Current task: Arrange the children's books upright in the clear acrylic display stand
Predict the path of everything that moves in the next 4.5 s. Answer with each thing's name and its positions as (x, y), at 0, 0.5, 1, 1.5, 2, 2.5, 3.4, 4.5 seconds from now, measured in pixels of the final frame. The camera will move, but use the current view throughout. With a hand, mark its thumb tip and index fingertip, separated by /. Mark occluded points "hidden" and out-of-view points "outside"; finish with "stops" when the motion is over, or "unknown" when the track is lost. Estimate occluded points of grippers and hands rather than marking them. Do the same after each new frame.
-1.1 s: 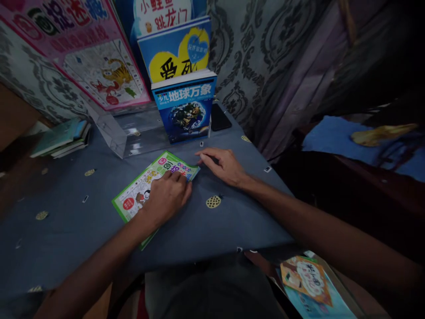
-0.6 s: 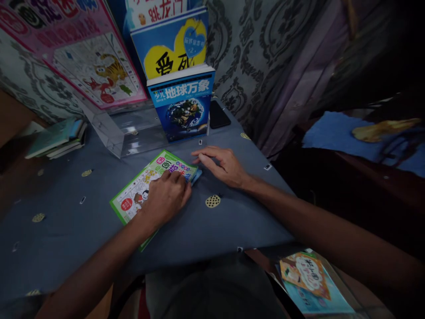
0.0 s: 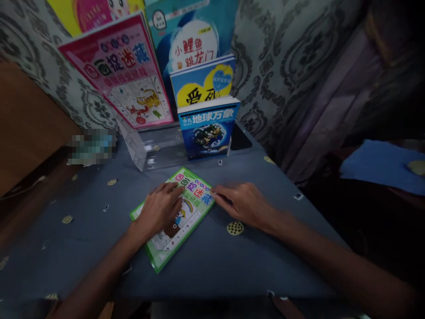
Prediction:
green children's picture book: (173, 215) (175, 206) (178, 198) (178, 197) (175, 195) stops
left hand: (181, 196)/(185, 189) (172, 192)/(173, 183) (174, 190)/(172, 181) (172, 188)/(172, 176) (172, 183)/(172, 172) (200, 239)/(199, 210) (192, 228)/(197, 216) (190, 219)/(193, 213)
right hand: (212, 192)/(211, 195) (199, 174)/(192, 176) (194, 170)/(188, 167) (194, 171)/(187, 167) (189, 179)/(188, 167) (189, 180)/(189, 167) (190, 180)/(189, 168) (199, 239)/(188, 187)

